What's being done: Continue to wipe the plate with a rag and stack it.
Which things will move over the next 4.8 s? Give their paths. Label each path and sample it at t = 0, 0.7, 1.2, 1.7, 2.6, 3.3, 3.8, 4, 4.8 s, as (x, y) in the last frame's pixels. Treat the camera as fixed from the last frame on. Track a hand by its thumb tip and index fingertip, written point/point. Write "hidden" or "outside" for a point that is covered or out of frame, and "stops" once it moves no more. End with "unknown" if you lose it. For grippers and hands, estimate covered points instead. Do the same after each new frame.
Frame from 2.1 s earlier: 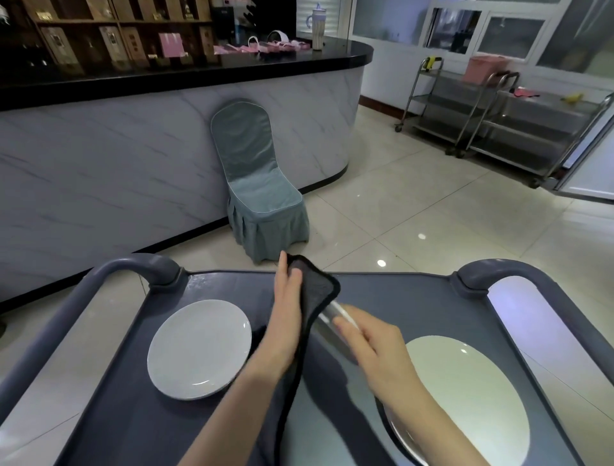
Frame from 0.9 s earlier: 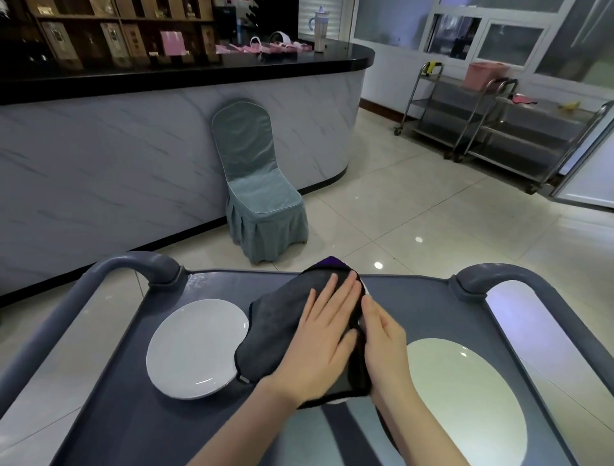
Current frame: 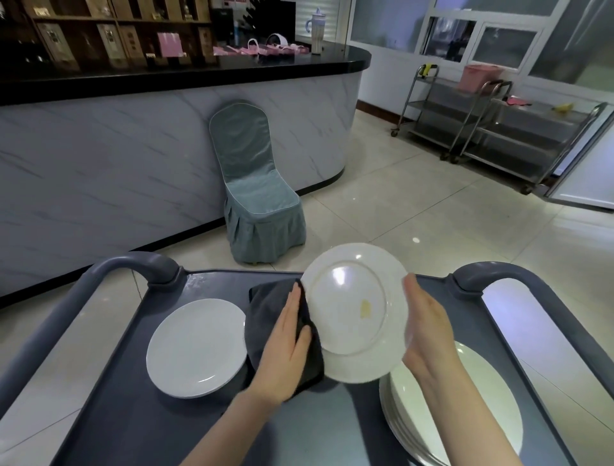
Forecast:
white round plate: (354, 312) (355, 282) (354, 311) (355, 306) (353, 291) (312, 324) (235, 339) (217, 342) (199, 345)
purple and dark gray rag: (281, 335) (296, 354) (312, 333) (310, 335) (298, 342) (306, 378) stops
left hand: (305, 326)/(298, 285) (344, 359)/(344, 310) (347, 302)/(353, 260) (342, 289)/(343, 256) (346, 331)/(348, 292) (260, 293)/(273, 294) (191, 356)/(182, 329) (176, 361)/(163, 336) (156, 365)/(149, 339)
right hand: (401, 272)/(381, 284) (393, 267)/(374, 262) (366, 296)/(345, 292) (361, 301)/(348, 289) (375, 286)/(360, 286) (315, 369)/(295, 336) (282, 343)/(284, 326) (265, 348)/(263, 330) (247, 347)/(246, 328)

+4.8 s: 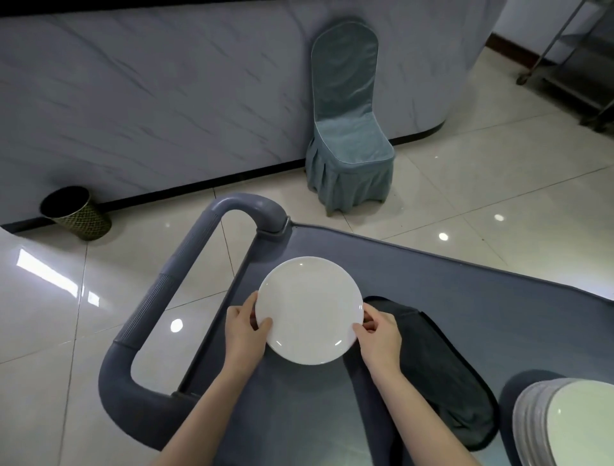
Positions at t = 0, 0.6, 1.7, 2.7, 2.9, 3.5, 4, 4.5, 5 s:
white round plate: (590, 432) (590, 432) (591, 448) (468, 356) (466, 357) (466, 359) (472, 347) (500, 332) (511, 335)
purple and dark gray rag: (427, 373) (427, 373) (427, 373) (399, 377) (397, 376) (474, 350) (466, 342) (465, 343) (462, 355)
left hand: (267, 320)/(261, 292) (440, 353)/(450, 352) (565, 431)/(570, 389) (382, 310)/(384, 290) (380, 306)/(377, 297) (530, 310)/(523, 306) (544, 411)/(556, 368) (515, 412)/(544, 378) (514, 375)/(526, 333)
right hand: (358, 326)/(358, 304) (526, 380)/(530, 359) outside (553, 348)/(530, 351) (542, 343)/(526, 348) (559, 349)/(565, 382) (584, 355)/(555, 368) outside/(592, 360) outside

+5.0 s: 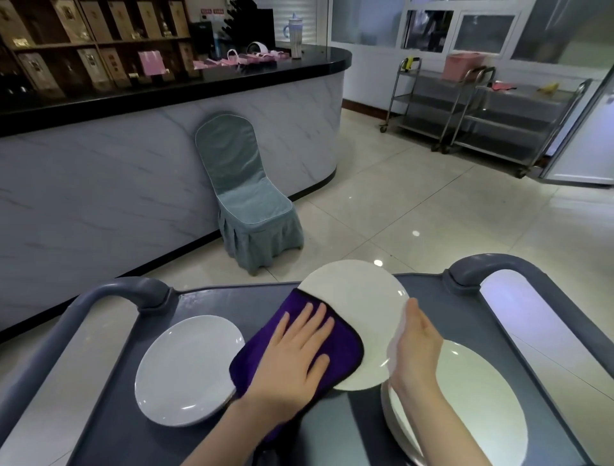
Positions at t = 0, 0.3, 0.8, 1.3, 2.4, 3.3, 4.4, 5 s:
white round plate: (351, 325) (325, 346) (337, 341) (353, 335) (328, 354) (349, 375) (347, 387) (326, 336)
purple and dark gray rag: (295, 354) (303, 351) (307, 363) (295, 369) (287, 355) (290, 377) (279, 390) (272, 393)
left hand: (327, 354)/(335, 318) (351, 362)/(375, 320) (359, 388)/(382, 351) (336, 373)/(351, 335) (331, 333)/(336, 294) (343, 303)/(334, 304) (318, 313)/(315, 331) (269, 303)/(276, 321)
right hand: (408, 301)/(391, 314) (379, 317)/(358, 323) (392, 310)/(372, 320) (410, 307)/(395, 329) (379, 311)/(367, 335) (368, 313)/(358, 324) (360, 317)/(355, 333) (370, 306)/(373, 305)

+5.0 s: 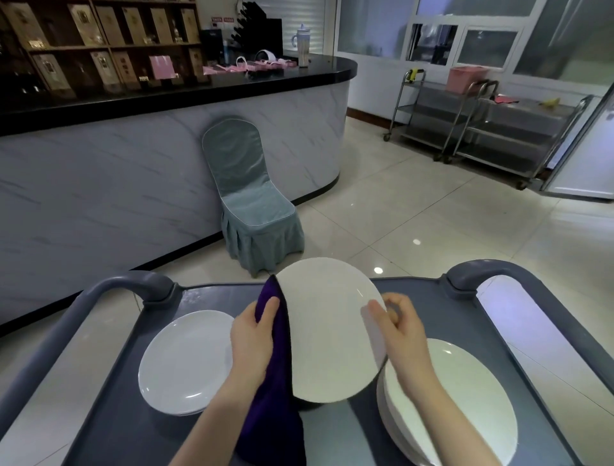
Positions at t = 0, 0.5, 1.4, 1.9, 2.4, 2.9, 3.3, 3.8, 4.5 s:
white round plate: (325, 330) (343, 342) (342, 349) (331, 341) (344, 331) (350, 345) (352, 382) (314, 303) (326, 320)
purple and dark gray rag: (272, 382) (275, 387) (273, 380) (273, 382) (287, 384) (284, 387) (283, 390) (274, 377) (276, 393)
left hand: (271, 297)/(278, 314) (287, 312)/(291, 334) (296, 294)/(300, 310) (283, 301)/(288, 318) (292, 311)/(299, 327) (295, 315)/(297, 335) (322, 322)/(319, 337) (263, 300)/(275, 313) (279, 324)/(292, 333)
right hand: (368, 302)/(371, 301) (377, 293)/(371, 308) (359, 289)/(369, 313) (353, 293)/(351, 286) (378, 284)/(370, 298) (372, 291)/(372, 313) (335, 311)/(362, 329) (359, 288)/(356, 289) (377, 298)/(364, 316)

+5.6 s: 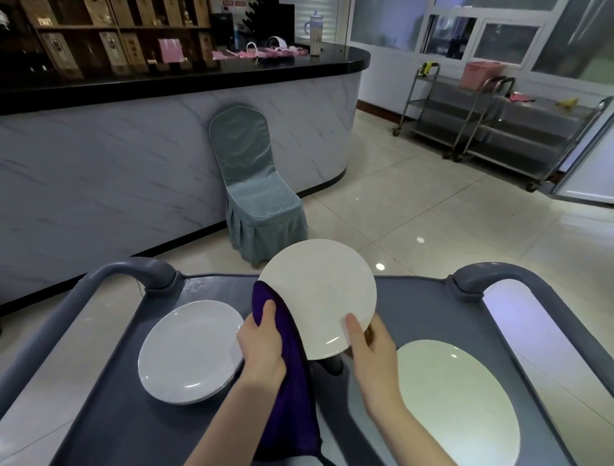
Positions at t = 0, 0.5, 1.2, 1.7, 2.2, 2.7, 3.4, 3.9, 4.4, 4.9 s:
white round plate: (317, 299) (326, 305) (335, 297) (332, 305) (330, 314) (331, 323) (337, 313) (334, 294) (341, 278) (324, 310)
purple and dark gray rag: (287, 380) (258, 356) (290, 327) (291, 335) (289, 335) (275, 379) (278, 362) (271, 363) (274, 361) (285, 362)
left hand: (270, 302)/(279, 311) (274, 289)/(281, 294) (338, 310)/(337, 265) (333, 291)/(323, 252) (332, 297)/(332, 256) (285, 292)/(282, 262) (304, 309)/(294, 270) (306, 335)/(286, 300) (307, 318)/(291, 279) (334, 323)/(331, 274)
right hand: (349, 314)/(350, 300) (350, 338)/(322, 327) (364, 273)/(341, 269) (349, 282)/(330, 278) (347, 286)/(327, 284) (367, 289)/(345, 291) (375, 280)/(351, 279) (377, 265)/(356, 264) (386, 259)/(364, 254) (348, 295)/(329, 282)

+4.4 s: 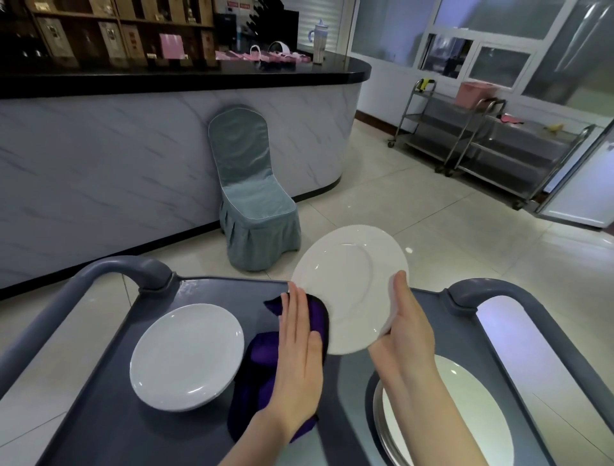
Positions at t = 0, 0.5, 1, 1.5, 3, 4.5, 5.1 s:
white round plate: (349, 289) (331, 321) (328, 326) (335, 327) (316, 320) (191, 353) (186, 355)
purple and dark gray rag: (273, 370) (285, 372) (284, 375) (281, 378) (282, 398) stops
left hand: (313, 328)/(299, 288) (340, 335)/(340, 286) (341, 327)/(339, 282) (323, 322)/(313, 283) (277, 298)/(287, 297) (141, 365)/(142, 351) (297, 363)/(303, 362)
right hand: (396, 273)/(372, 267) (356, 307)/(337, 293) (352, 311)/(335, 297) (363, 311)/(343, 299) (321, 338)/(310, 317) (237, 356)/(233, 342) (352, 376)/(346, 367)

